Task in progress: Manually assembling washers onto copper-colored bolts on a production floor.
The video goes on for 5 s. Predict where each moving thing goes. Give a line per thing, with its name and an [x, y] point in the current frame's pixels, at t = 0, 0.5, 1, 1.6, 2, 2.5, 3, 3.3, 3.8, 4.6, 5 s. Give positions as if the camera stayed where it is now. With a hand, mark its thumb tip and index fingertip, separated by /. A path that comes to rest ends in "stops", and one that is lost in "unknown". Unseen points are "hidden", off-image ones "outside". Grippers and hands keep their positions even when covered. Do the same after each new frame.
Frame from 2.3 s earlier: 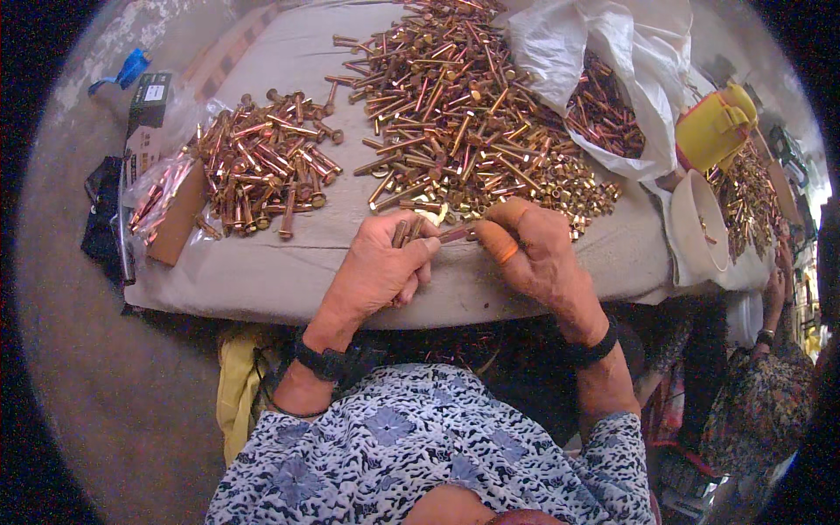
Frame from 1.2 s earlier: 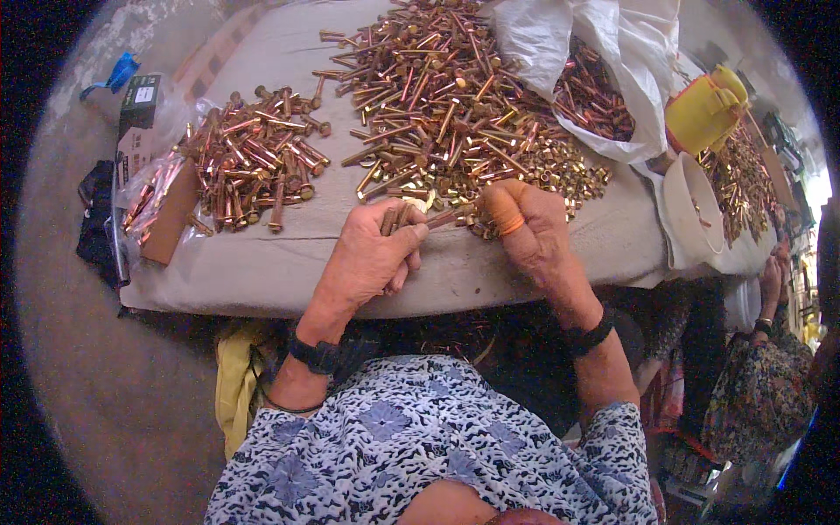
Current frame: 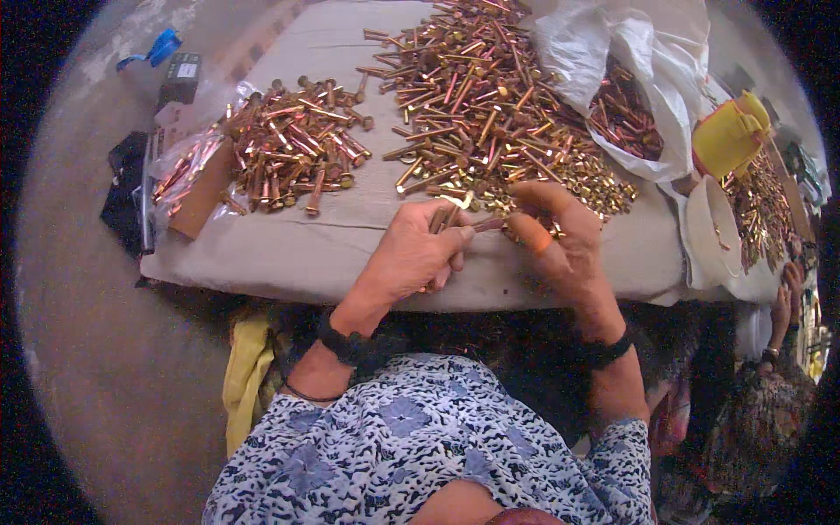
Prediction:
copper-colored bolt: [486, 224] [497, 229] [499, 233] [495, 237] [498, 241] [281, 47] hidden hidden hidden hidden hidden
bunch of copper-colored bolts: [444, 219] [451, 222] [455, 223] [452, 226] [457, 229] [421, 230] [382, 231] [395, 240] [397, 253] [396, 246] [409, 219]
left hand: [473, 234]/[471, 235] [476, 236]/[475, 240] [482, 241]/[480, 243] [481, 246]/[480, 244] [484, 249]/[483, 247] [258, 73]/[267, 77] [402, 177]/[420, 193] [411, 188]/[435, 201] [423, 204]/[435, 214] [421, 198]/[427, 214] [437, 224]/[439, 228]
right hand: [521, 207]/[524, 221] [527, 223]/[531, 216] [530, 215]/[528, 217] [523, 237]/[522, 226] [523, 216]/[532, 236] [540, 208]/[544, 235] [517, 207]/[518, 189] [467, 218]/[455, 198] [465, 220]/[464, 205] [475, 232]/[469, 212] [489, 224]/[486, 211]

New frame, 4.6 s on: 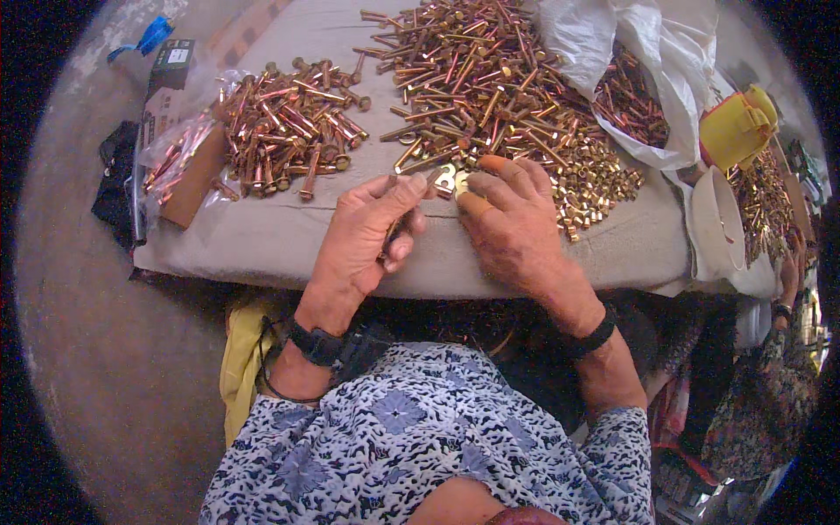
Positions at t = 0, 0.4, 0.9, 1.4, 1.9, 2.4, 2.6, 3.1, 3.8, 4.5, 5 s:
bunch of copper-colored bolts: [392, 231] [406, 203] [421, 210] [428, 210] [355, 216] [413, 203] [429, 219] [435, 222] [431, 222] [420, 214] [412, 208]
copper-colored bolt: hidden [447, 198] [464, 206] [464, 211] [390, 167] [437, 200] [469, 209] [482, 217] [481, 217] [491, 221] [462, 197]
copper-colored metal sleeve: hidden [429, 187] [429, 187] [429, 187] [421, 184] [512, 147] [516, 167] [503, 190] [508, 196] [495, 223] [464, 196]
brass washer: hidden hidden [483, 202] [476, 202] [387, 176] [440, 202] [459, 224] [466, 227] [463, 227] hidden hidden
left hand: [419, 180]/[425, 197] [436, 208]/[438, 212] [449, 214]/[449, 227] [454, 217]/[452, 233] [380, 184]/[385, 185] [434, 209]/[437, 217] [457, 224]/[453, 238] [463, 230]/[455, 252] [460, 231]/[449, 254] [476, 221]/[477, 238] [445, 210]/[448, 217]
right hand: [475, 217]/[470, 196] [490, 208]/[487, 194] [495, 203]/[497, 191] [485, 221]/[480, 204] [440, 193]/[442, 173] [512, 172]/[513, 133] [514, 180]/[515, 145] [508, 196]/[507, 162] [519, 192]/[508, 171] [525, 209]/[514, 204] [488, 224]/[495, 216]

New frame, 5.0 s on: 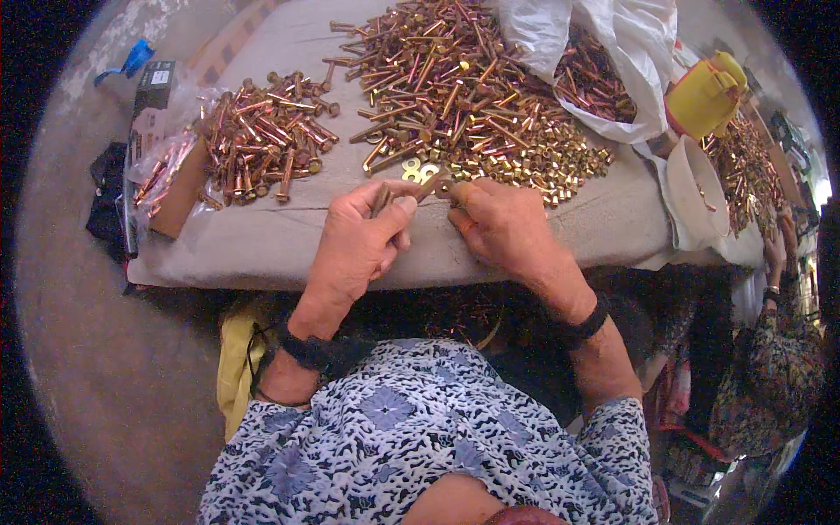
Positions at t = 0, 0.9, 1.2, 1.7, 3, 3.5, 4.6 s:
bunch of copper-colored bolts: [381, 201] [404, 218] [404, 218] [406, 221] [417, 220] [422, 223] [402, 218]
copper-colored bolt: [428, 186] [451, 211] [453, 210] [449, 217] [465, 213] [467, 218] [451, 205]
copper-colored metal sleeve: [429, 185] [452, 211] [454, 210] [450, 217] [465, 214] [469, 218] [453, 206]
left hand: [412, 200]/[416, 207] [435, 225]/[433, 234] [433, 226]/[430, 233] [429, 229]/[423, 238] [441, 228]/[437, 234] [448, 232]/[443, 243] [429, 217]/[431, 217]
right hand: [458, 212]/[464, 204] [484, 197]/[469, 184] [481, 200]/[469, 190] [482, 213]/[471, 197] [489, 202]/[495, 195] [493, 195]/[494, 197] [481, 203]/[476, 178]

